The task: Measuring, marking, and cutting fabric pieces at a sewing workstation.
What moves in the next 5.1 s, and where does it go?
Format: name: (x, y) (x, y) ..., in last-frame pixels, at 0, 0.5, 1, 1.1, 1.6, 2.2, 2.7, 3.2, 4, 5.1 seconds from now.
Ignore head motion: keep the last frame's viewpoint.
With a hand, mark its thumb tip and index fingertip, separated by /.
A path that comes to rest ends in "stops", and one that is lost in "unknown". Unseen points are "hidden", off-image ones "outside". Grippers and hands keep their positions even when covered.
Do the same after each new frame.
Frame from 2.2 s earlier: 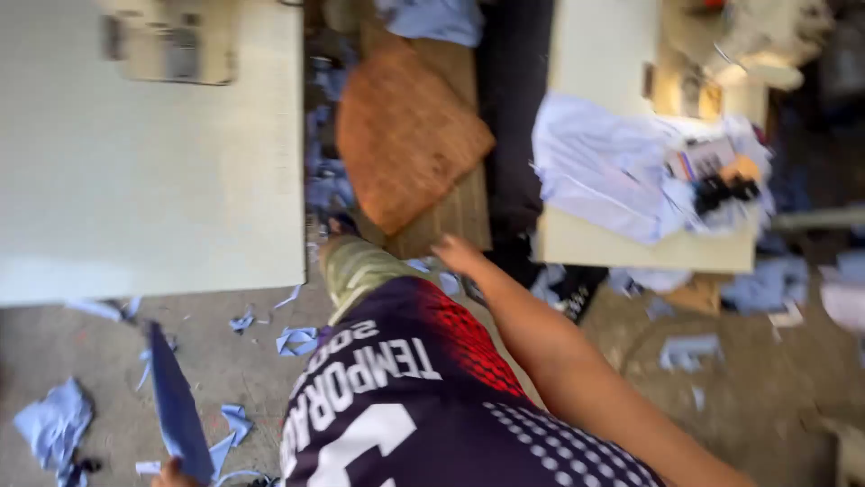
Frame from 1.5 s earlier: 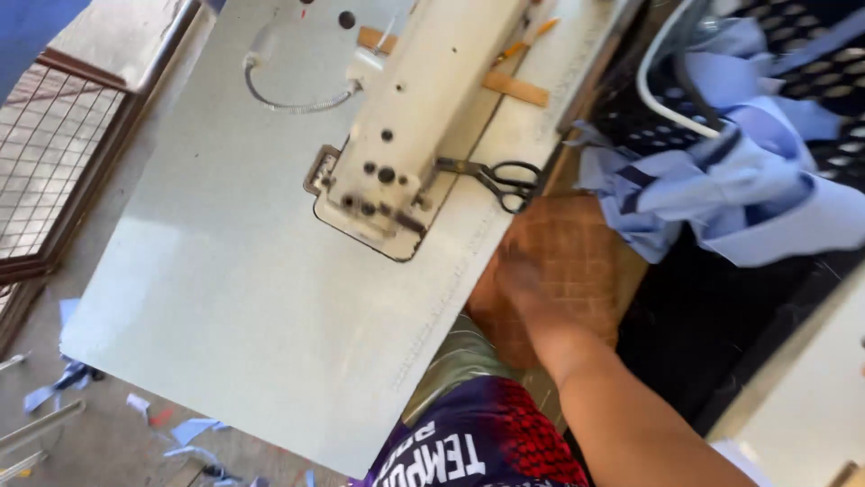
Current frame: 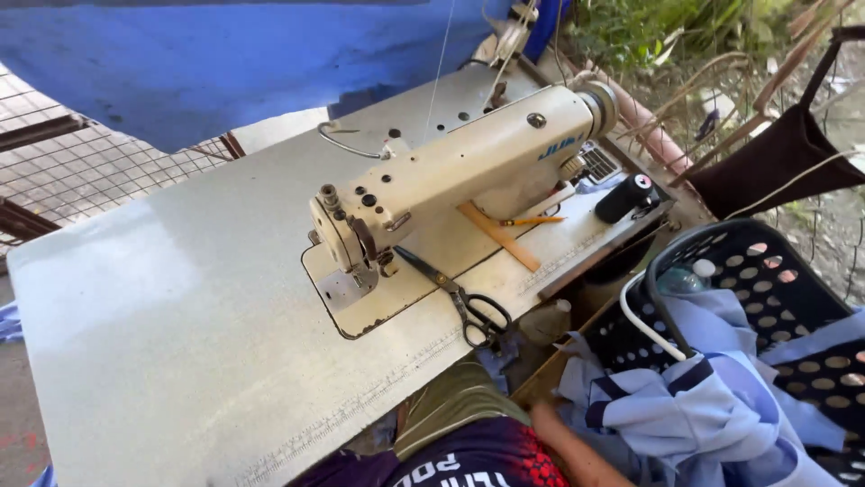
light blue fabric collar piece: hidden hidden (392, 388) (402, 380) (482, 403) (465, 363) (335, 358) (278, 386) (269, 406) (264, 398)
right hand: (514, 405)/(516, 405) (430, 433)/(413, 376) (448, 394)/(417, 374) (465, 392)/(438, 376) (499, 387)/(486, 381) (561, 248)/(555, 235) (409, 295)/(408, 290) (416, 295)/(416, 289) (455, 300)/(444, 299) (368, 287)/(368, 289)

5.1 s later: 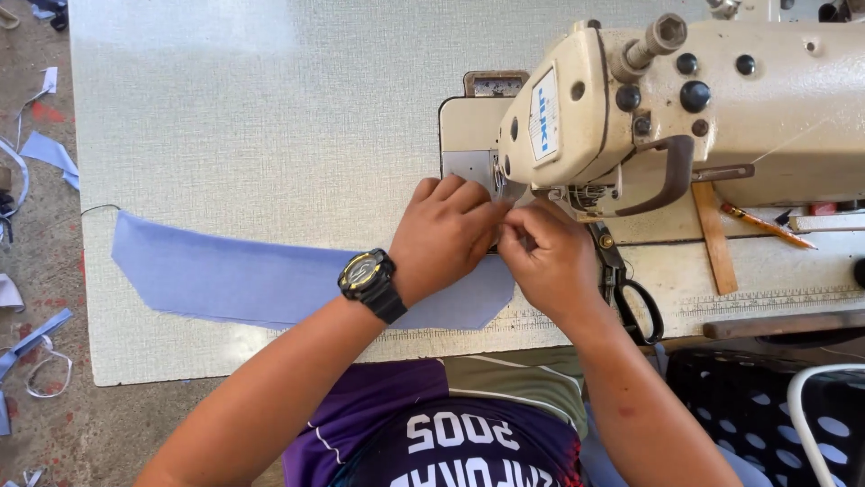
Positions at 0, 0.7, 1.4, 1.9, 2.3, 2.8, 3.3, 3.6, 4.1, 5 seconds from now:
light blue fabric collar piece: (311, 284) (311, 284) (316, 325) (317, 335) (435, 347) (478, 332) (462, 353) (466, 356) (465, 351) (470, 357)
black tailor's scissors: (612, 260) (612, 260) (612, 260) (635, 289) (620, 258) stops
left hand: (494, 216)/(496, 213) (415, 135)/(412, 124) (477, 283)/(479, 256) (490, 275)/(495, 237) (485, 259)/(486, 232) (477, 297)/(475, 292) (489, 307)/(484, 305) (494, 309)/(489, 308) (501, 309)/(496, 307) (492, 314)/(486, 317)
right hand: (505, 220)/(504, 223) (587, 250)/(584, 237) (524, 280)/(529, 253) (538, 229)/(547, 209) (501, 277)/(507, 257) (504, 289)/(499, 280) (504, 294)/(497, 290) (509, 292)/(506, 291) (511, 304)/(507, 299) outside

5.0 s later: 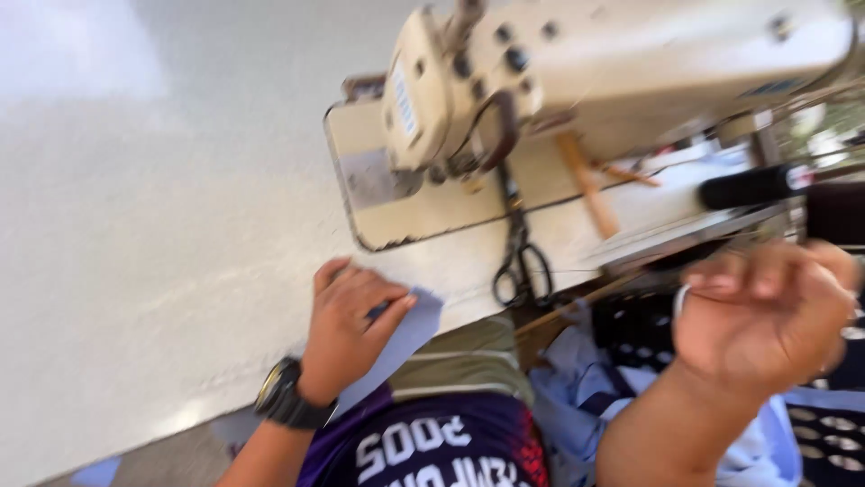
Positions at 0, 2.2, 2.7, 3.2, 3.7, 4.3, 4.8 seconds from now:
light blue fabric collar piece: (403, 345) (398, 392) (403, 424) (433, 335) (320, 310) (348, 345) (344, 325)
left hand: (412, 297)/(408, 302) (392, 417)/(410, 374) (405, 425)/(422, 390) (439, 385)/(436, 386) (226, 360)/(209, 328) (391, 250)/(402, 226) (397, 227)/(402, 190)
right hand: (814, 269)/(803, 278) outside (445, 435)/(431, 419) (441, 267)/(444, 267) (417, 219)/(435, 234) (455, 204)/(459, 203) (467, 179)/(430, 151)

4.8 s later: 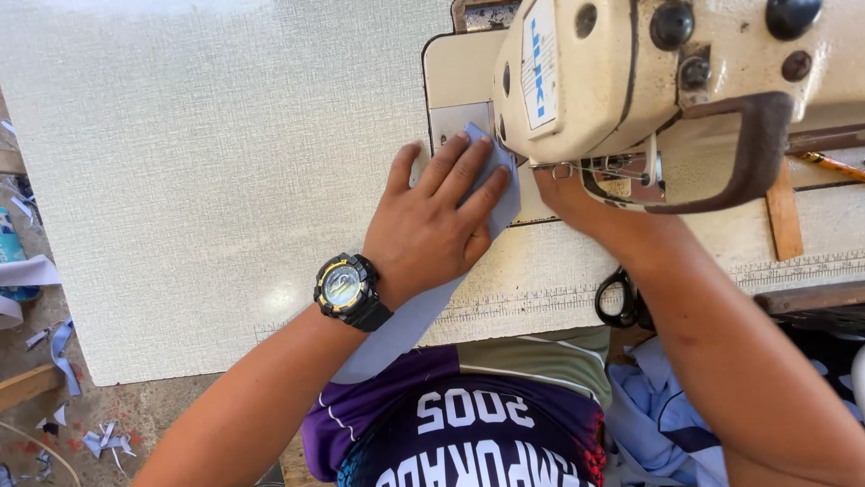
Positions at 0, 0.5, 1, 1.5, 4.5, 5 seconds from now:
light blue fabric collar piece: (408, 321) (412, 302) (412, 300) (406, 304) (378, 246) (302, 300)
black tailor's scissors: (622, 287) (622, 287) (622, 287) (622, 287) (622, 287) (649, 280)
left hand: (489, 216)/(503, 172) (481, 198)/(495, 155) (480, 195)/(494, 152) (482, 205)/(495, 160) (387, 100)/(375, 36) (305, 196)/(265, 144)
right hand: (593, 161)/(551, 117) (550, 163)/(536, 123) (528, 142)/(532, 119) (546, 153)/(561, 137) unknown

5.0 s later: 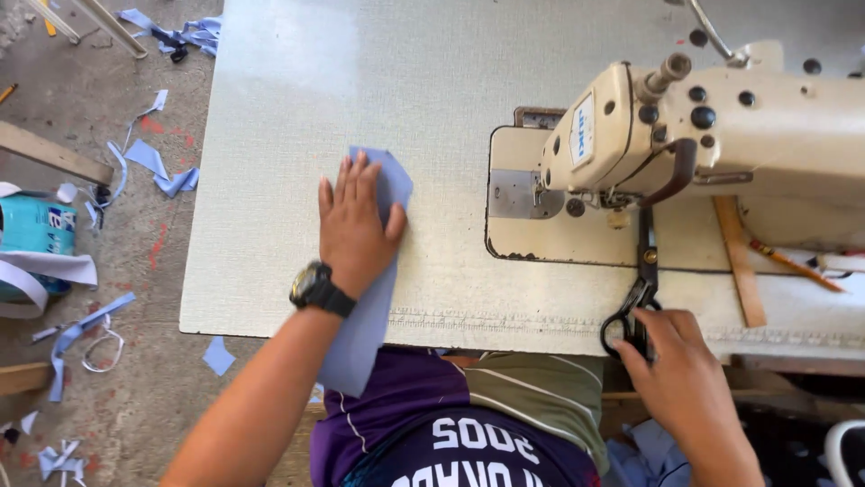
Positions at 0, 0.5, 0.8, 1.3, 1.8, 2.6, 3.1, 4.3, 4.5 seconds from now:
light blue fabric collar piece: (372, 284) (381, 332) (378, 336) (419, 346) (417, 364) (417, 365) (420, 357) (411, 344) (398, 309)
black tailor's scissors: (647, 277) (613, 332) (452, 354) (499, 383) (489, 360) (485, 355) (484, 352) (539, 356) (558, 370)
thin blue fabric sliver: hidden hidden hidden hidden hidden hidden hidden (489, 276) (451, 131)
left hand: (397, 205)/(379, 165) (398, 280)/(381, 247) (392, 284)/(372, 252) (432, 292)/(426, 258) (433, 297)/(426, 264) (432, 303)/(428, 271) (433, 305)/(430, 272) (416, 332)/(420, 324) (404, 282)/(404, 272)
right hand: (627, 340)/(642, 309) (608, 404)/(633, 345) (476, 429)/(481, 371) (509, 479)/(518, 411) (486, 433)/(500, 381) (473, 421)/(493, 376) (469, 419)/(487, 377) (539, 425)/(549, 374) (550, 441)/(563, 385)

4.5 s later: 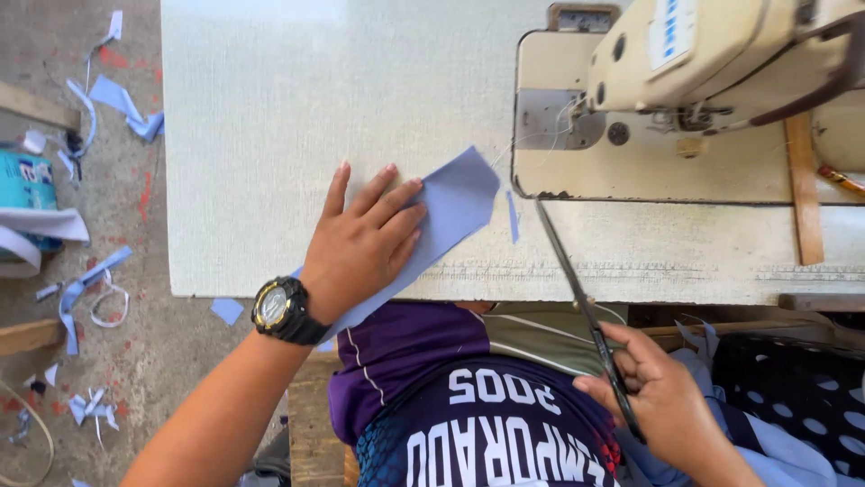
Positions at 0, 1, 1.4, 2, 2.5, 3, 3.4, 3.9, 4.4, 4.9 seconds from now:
light blue fabric collar piece: (412, 257) (399, 278) (362, 173) (344, 167) (338, 169) (432, 220) (437, 219) (436, 217) (474, 172) (489, 148)
black tailor's scissors: (588, 314) (563, 296) (740, 215) (765, 208) stops
left hand: (418, 227)/(417, 215) (404, 278)/(397, 248) (370, 110)/(331, 50) (397, 238)/(354, 158) (437, 226)/(429, 163) (539, 300)/(554, 254) (536, 299)/(552, 255) (545, 320)/(558, 266) (553, 296)/(550, 239) (544, 284)/(545, 213)
right hand: (580, 387)/(592, 329) (549, 362)/(562, 319) (684, 265)/(745, 214) (417, 111)/(449, 19) (493, 331)/(497, 296) (557, 325)/(554, 313) (568, 325)/(566, 331) (742, 342)/(749, 334) (588, 293)/(590, 273) (557, 281)/(572, 247)

